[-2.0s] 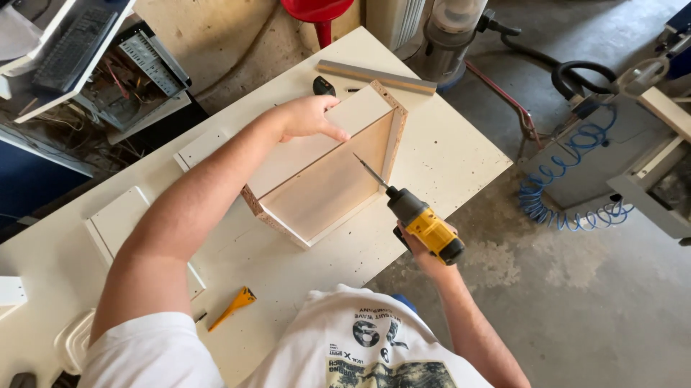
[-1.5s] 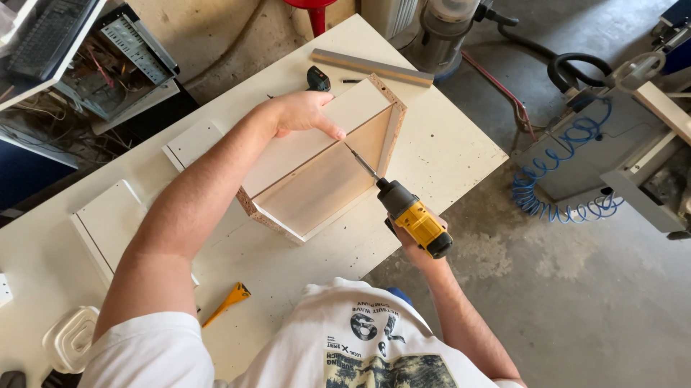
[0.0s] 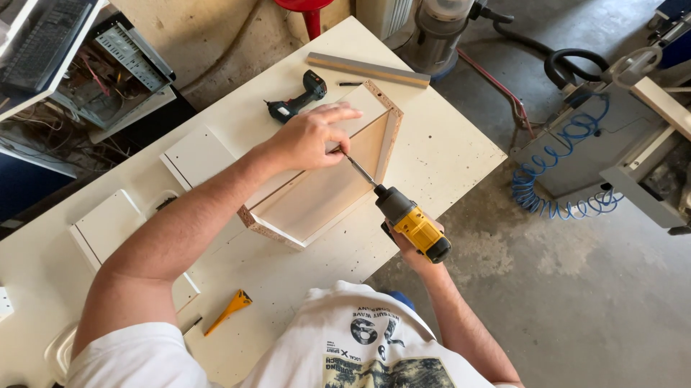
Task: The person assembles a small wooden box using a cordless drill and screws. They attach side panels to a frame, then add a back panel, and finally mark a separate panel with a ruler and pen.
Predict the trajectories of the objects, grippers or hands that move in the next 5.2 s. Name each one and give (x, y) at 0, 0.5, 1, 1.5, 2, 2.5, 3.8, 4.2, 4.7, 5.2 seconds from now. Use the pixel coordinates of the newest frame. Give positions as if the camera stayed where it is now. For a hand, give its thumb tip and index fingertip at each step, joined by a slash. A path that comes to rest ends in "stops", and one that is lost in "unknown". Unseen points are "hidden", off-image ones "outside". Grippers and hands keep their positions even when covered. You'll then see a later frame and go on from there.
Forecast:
yellow cordless drill: (412, 223) (410, 222) (409, 224) (409, 225) (409, 224) (410, 224) (406, 225) (403, 219) (399, 218) (403, 214)
left hand: (342, 153)/(345, 152) (340, 153)/(344, 152) (333, 150)/(329, 125) (334, 152)/(328, 128) (335, 155)/(352, 110) (348, 158)/(350, 157) (337, 154)/(332, 129) (331, 152)/(326, 128) stops

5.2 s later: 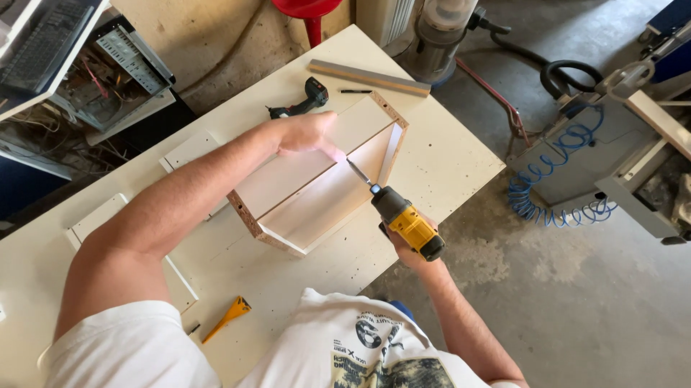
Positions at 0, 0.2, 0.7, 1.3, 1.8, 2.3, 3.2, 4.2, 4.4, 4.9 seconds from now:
white wooden drawer box: (322, 181) (322, 182) (323, 181) (330, 174) (330, 174) (330, 174) (330, 174) (360, 194) (361, 208) (364, 201)
yellow cordless drill: (408, 223) (402, 228) (415, 274) (390, 294) (263, 305) (186, 283) (192, 278) stops
left hand: (339, 163)/(330, 140) (336, 162)/(328, 137) (340, 140)/(335, 123) (293, 346)/(291, 349) (217, 381)/(218, 381) outside (254, 307)/(251, 296) (385, 208)/(351, 170) (386, 221)/(355, 187) (379, 222)/(358, 186)
right hand: (387, 225)/(392, 221) (386, 234)/(394, 220) (399, 278)/(402, 269) (383, 309)/(391, 305) (261, 321)/(264, 307) (185, 297)/(193, 273) (373, 221)/(369, 221) (381, 212)/(375, 219) (376, 222)/(370, 232) (431, 190)/(433, 194)

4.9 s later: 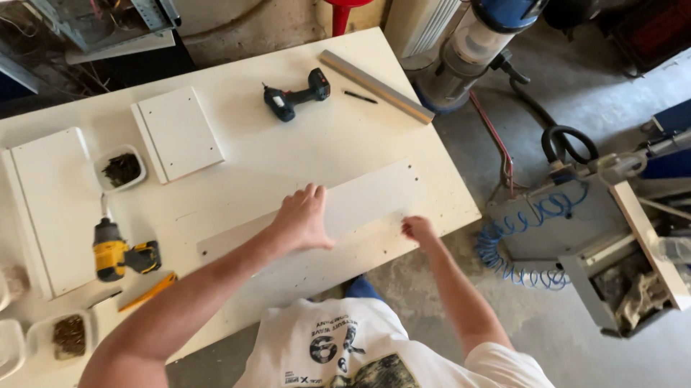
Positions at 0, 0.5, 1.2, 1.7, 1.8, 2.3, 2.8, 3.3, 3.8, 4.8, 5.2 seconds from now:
white wooden drawer box: (318, 221) (331, 211) (317, 224) (312, 196) (304, 187) (323, 170) (330, 213) (335, 201) (338, 228) (330, 200) (330, 201)
long wooden straightedge: (377, 86) (377, 86) (377, 86) (398, 92) (409, 98) (449, 144) (474, 207) (458, 200) (374, 185) (329, 165) (333, 167)
black pen: (361, 97) (361, 97) (375, 73) (408, 85) (420, 91) (465, 147) (488, 225) (474, 222) (407, 195) (356, 208) (357, 207)
left hand: (330, 245)/(320, 201) (338, 238)/(325, 180) (322, 237)/(325, 241) (289, 202)/(287, 201) (280, 189)/(277, 187) (317, 140)/(316, 150) (339, 172)/(337, 183) (342, 166)/(334, 168) (363, 204)/(360, 180) (324, 172)/(322, 158) (345, 164)/(336, 162)
right hand: (403, 217)/(404, 221) (381, 110)/(377, 106) (375, 83)/(384, 81) (403, 94)/(414, 92) (413, 99)/(423, 97) (450, 151)/(461, 157) (469, 217)/(473, 226) (450, 211)/(450, 218) (380, 189)/(386, 197) (341, 206)/(344, 199) (343, 207)/(345, 201)

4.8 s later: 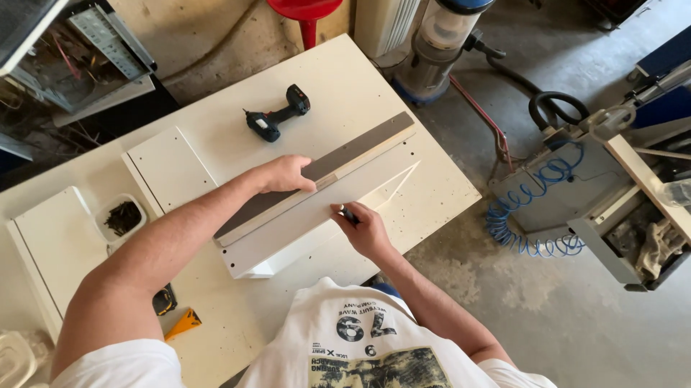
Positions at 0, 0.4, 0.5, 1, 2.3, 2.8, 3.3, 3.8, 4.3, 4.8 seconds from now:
long wooden straightedge: (316, 178) (317, 179) (321, 175) (320, 177) (315, 180) (307, 185) (307, 185) (304, 180) (164, 165) (118, 279)
black pen: (348, 216) (348, 215) (353, 215) (298, 223) (265, 245) (346, 192) (421, 141) (456, 140) (337, 229) (328, 170)
left hand: (311, 186)/(308, 173) (327, 175)/(320, 175) (325, 175)/(319, 177) (322, 181)/(307, 183) (318, 179)/(305, 182) (315, 177)/(308, 177) (312, 180)/(307, 177) (307, 187)/(293, 179) (184, 204)/(153, 177) (153, 296)/(134, 284)
right hand: (333, 216)/(334, 209) (335, 217)/(336, 210) (343, 216)/(338, 217) (277, 221)/(272, 236) (254, 248)/(244, 245) (329, 197)/(322, 192) (405, 147)/(398, 142) (428, 136)/(423, 143) (329, 217)/(326, 207) (324, 163)/(326, 156)

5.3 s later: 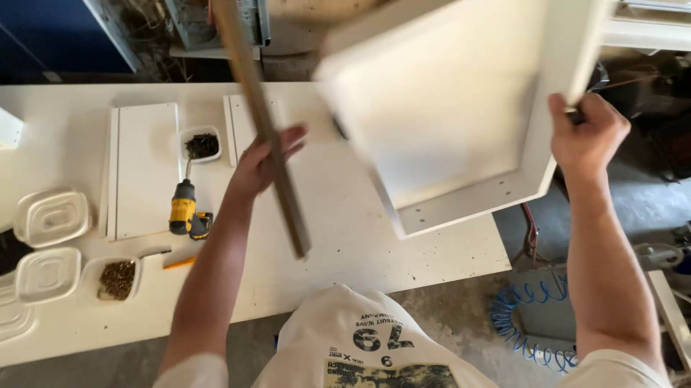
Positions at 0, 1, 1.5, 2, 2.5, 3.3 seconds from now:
white wooden drawer box: (459, 102) (378, 199) (362, 212) (387, 202) (373, 202) (379, 202)
long wooden straightedge: (262, 124) (425, 150) (402, 173) (405, 168) (371, 165) (382, 172)
black pen: (574, 113) (394, 251) (375, 261) (389, 254) (415, 230) (409, 229)
left hand: (272, 142)/(292, 133) (428, 160)/(420, 147) (403, 181)/(402, 173) (406, 180)/(403, 174) (376, 164)/(370, 157) (388, 168)/(379, 170)
right hand: (558, 98)/(575, 128) (393, 234)/(386, 245) (376, 244)/(368, 252) (386, 240)/(373, 246) (404, 216)/(393, 215) (406, 208)/(383, 220)

